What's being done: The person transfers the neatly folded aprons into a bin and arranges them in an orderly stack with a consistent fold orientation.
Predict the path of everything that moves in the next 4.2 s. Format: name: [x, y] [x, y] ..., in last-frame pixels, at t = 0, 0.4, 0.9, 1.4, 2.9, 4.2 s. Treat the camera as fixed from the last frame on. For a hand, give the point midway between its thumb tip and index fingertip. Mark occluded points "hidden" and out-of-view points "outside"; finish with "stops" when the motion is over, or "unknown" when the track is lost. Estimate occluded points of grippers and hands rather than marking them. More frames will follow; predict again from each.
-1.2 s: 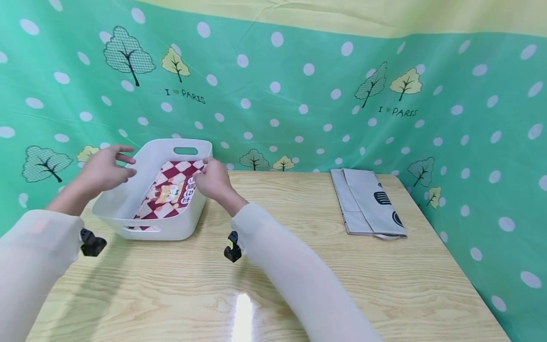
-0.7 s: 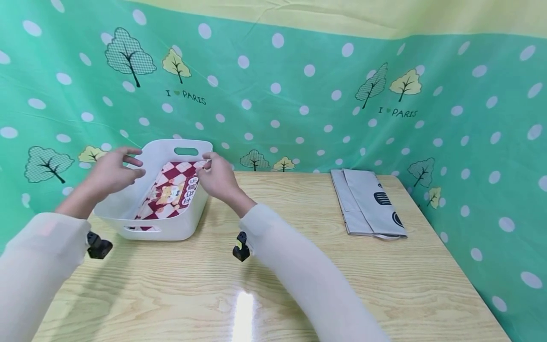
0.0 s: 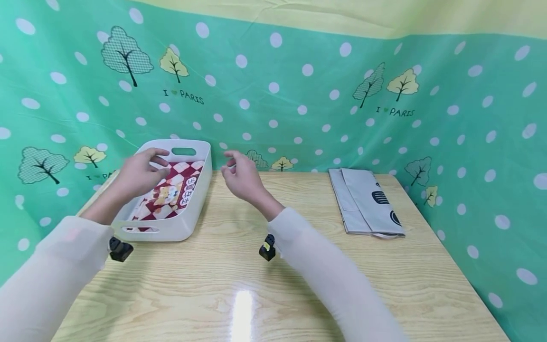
folded gray apron with black utensil print: [365, 201] [365, 201] [365, 201] [365, 201] [361, 202] [321, 205]
left hand: [164, 162] [190, 162] [225, 169] [248, 175] [269, 189] [286, 199]
right hand: [218, 160] [237, 160] [269, 167] [316, 173] [362, 200] [322, 203]

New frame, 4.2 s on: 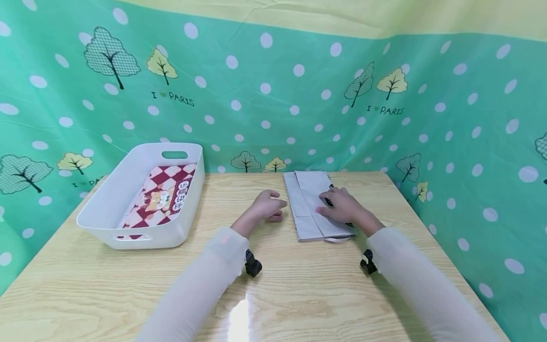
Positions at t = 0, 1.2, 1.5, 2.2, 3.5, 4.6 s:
folded gray apron with black utensil print: [315, 205] [309, 206] [307, 208] [301, 201] [271, 190] [224, 173]
left hand: [280, 200] [282, 202] [281, 204] [273, 195] [240, 184] [189, 165]
right hand: [316, 203] [326, 197] [323, 202] [318, 193] [292, 180] [248, 163]

